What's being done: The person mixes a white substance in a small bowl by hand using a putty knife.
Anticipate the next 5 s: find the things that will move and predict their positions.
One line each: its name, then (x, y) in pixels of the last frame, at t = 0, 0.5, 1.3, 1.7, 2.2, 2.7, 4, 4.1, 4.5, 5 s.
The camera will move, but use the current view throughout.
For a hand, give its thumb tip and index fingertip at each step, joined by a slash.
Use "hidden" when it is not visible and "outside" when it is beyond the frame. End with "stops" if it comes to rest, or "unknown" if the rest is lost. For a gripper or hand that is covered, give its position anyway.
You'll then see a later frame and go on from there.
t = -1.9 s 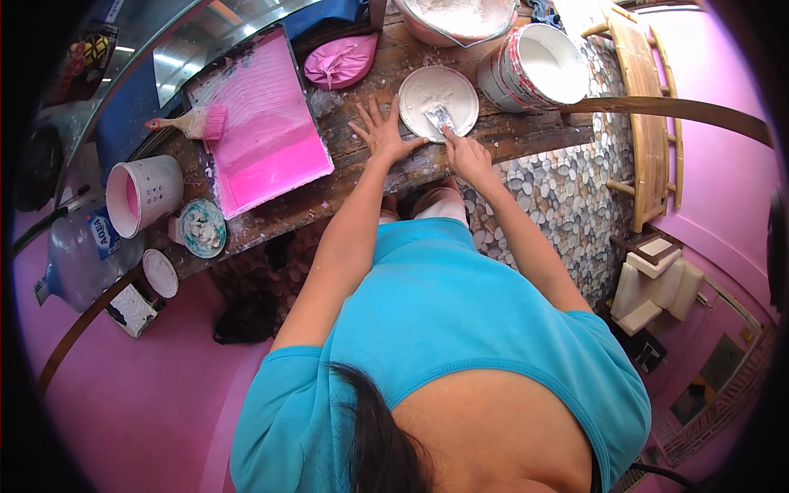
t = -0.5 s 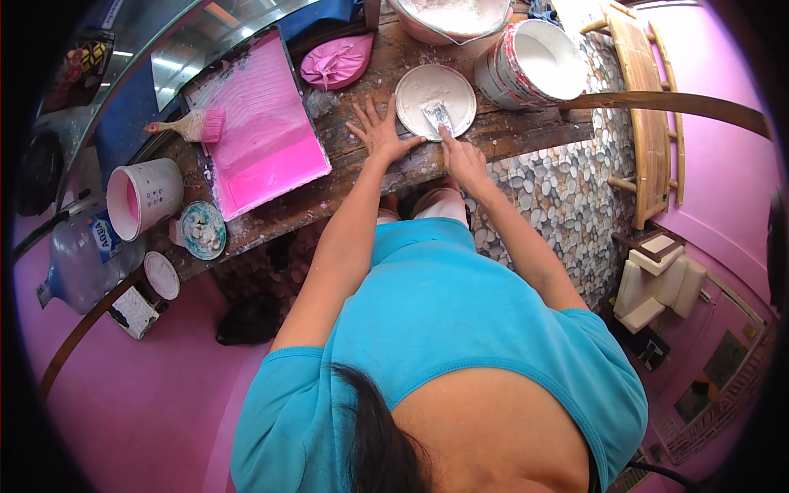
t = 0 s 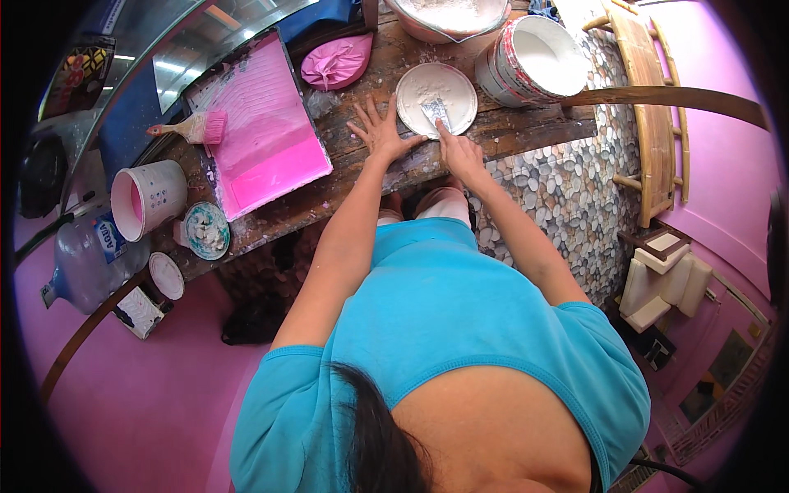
metal putty knife: (439, 120) (445, 122) (439, 120) (438, 120) (442, 114) (440, 121) (437, 117) (444, 113) (451, 129) (462, 123)
right hand: (441, 138)/(436, 119) (453, 140)/(455, 115) (448, 146)/(441, 126) (444, 147)/(438, 125) (449, 144)/(442, 122) (447, 147)/(439, 125) (448, 138)/(441, 123) (458, 132)/(449, 119) (468, 149)/(459, 140) (472, 143)/(465, 130)

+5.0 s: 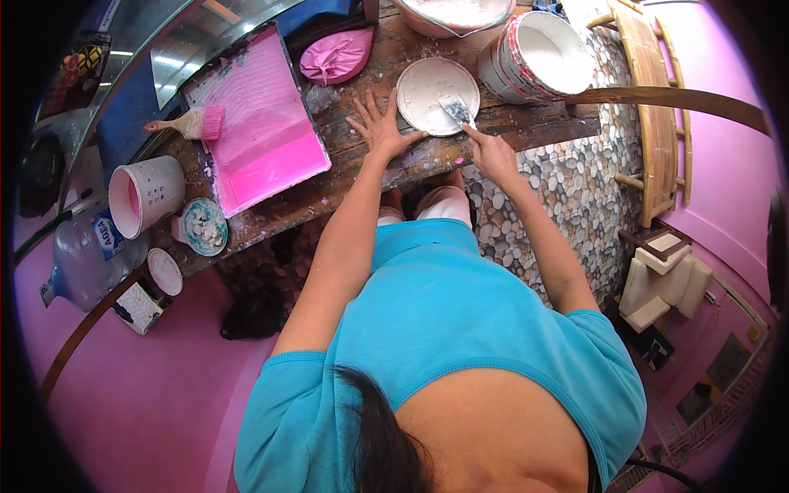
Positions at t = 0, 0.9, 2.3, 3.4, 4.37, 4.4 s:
metal putty knife: (462, 120) (458, 103) (444, 115) (440, 108) (462, 121) (465, 126)
right hand: (472, 140)/(465, 127) (467, 125)/(459, 113) (447, 134)/(443, 117) (453, 124)/(443, 107) (480, 139)/(467, 126) (483, 143)/(470, 130)

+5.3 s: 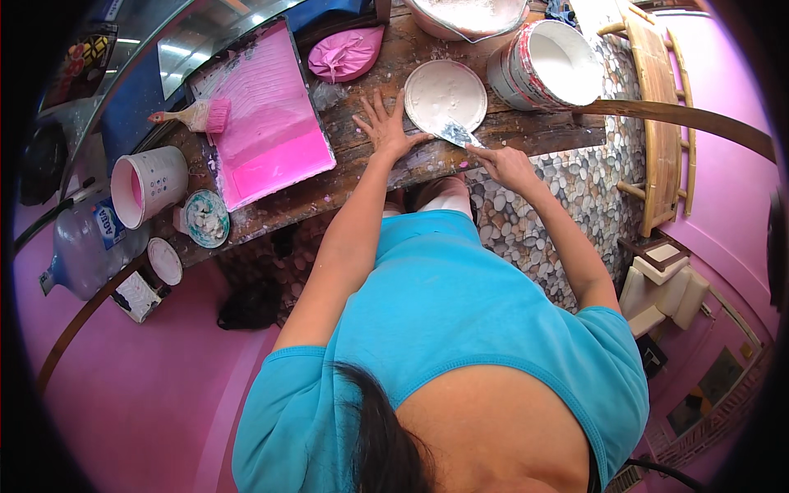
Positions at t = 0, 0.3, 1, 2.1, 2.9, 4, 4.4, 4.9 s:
metal putty knife: (465, 141) (467, 134) (472, 136) (466, 136) (463, 136) (456, 137) (456, 132) (471, 124)
right hand: (480, 159)/(468, 146) (486, 154)/(473, 141) (493, 156)/(478, 143) (507, 151)/(477, 143) (503, 153)/(474, 141) (489, 158)/(464, 144) (486, 149)/(464, 138) (497, 150)/(478, 131)

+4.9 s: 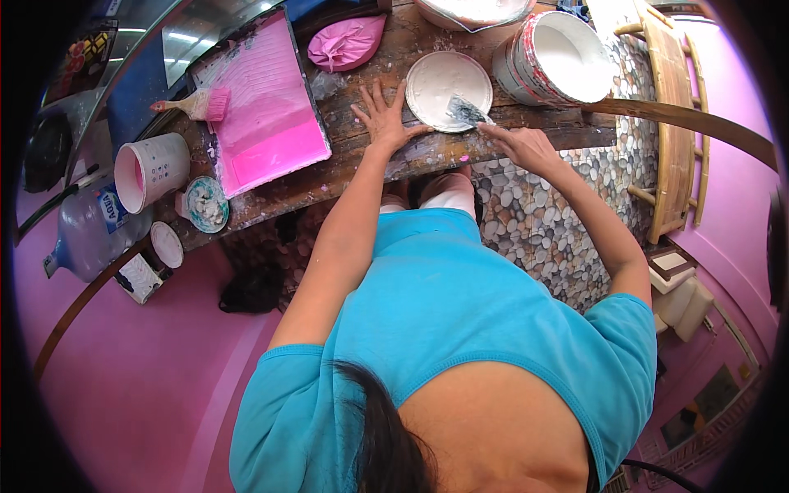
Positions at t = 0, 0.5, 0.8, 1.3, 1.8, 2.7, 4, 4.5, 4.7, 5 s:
metal putty knife: (475, 117) (463, 130) (458, 127) (449, 126) (446, 114) (450, 125) (439, 123) (431, 119) (425, 111) (422, 110)
right hand: (501, 146)/(482, 125) (484, 150)/(469, 134) (475, 146)/(463, 131) (464, 149)/(453, 134) (456, 139)/(449, 121) (475, 154)/(461, 121) (467, 152)/(447, 120) (446, 153)/(440, 122) (434, 146)/(433, 113) (430, 145)/(431, 112)

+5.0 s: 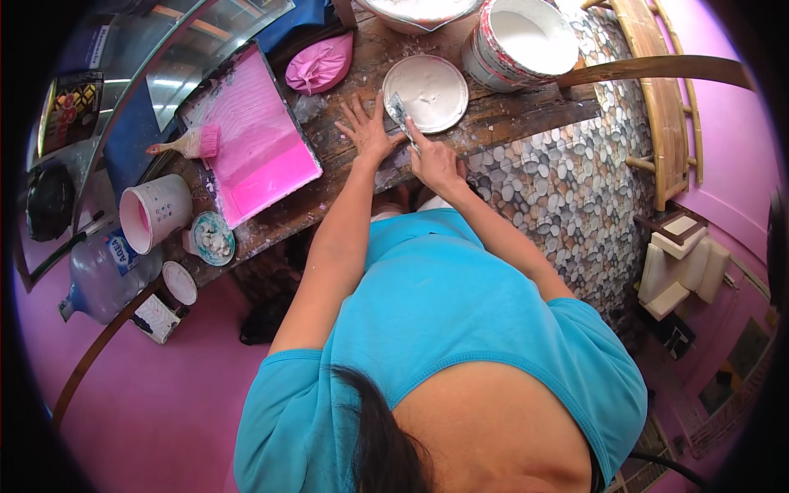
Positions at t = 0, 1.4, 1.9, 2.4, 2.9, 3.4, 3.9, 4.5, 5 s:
metal putty knife: (402, 117) (413, 125) (462, 123) (451, 99) (452, 99) (451, 109) (447, 108) (432, 109) (441, 103)
right hand: (416, 150)/(412, 118) (419, 147)/(423, 116) (471, 144)/(472, 118) (462, 125)/(460, 98) (464, 124)/(462, 97) (451, 130)/(452, 110) (447, 130)/(449, 110) (435, 131)/(434, 109) (453, 118)/(447, 100)

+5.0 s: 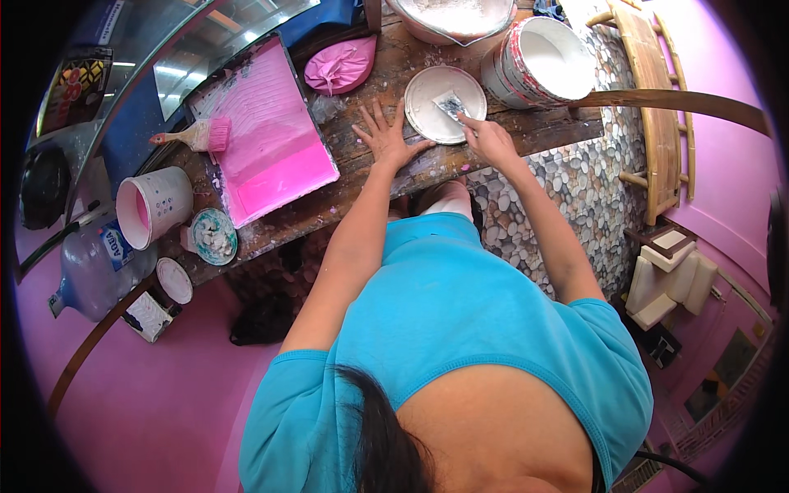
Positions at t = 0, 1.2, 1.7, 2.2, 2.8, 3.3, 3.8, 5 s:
metal putty knife: (457, 113) (440, 118) (454, 138) (455, 139) (427, 126) (447, 115) (449, 110) (463, 91)
right hand: (469, 129)/(463, 111) (442, 139)/(440, 121) (468, 158)/(457, 143) (465, 157)/(455, 141) (427, 146)/(427, 126) (450, 135)/(449, 115) (457, 131)/(452, 111) (465, 103)/(466, 90)

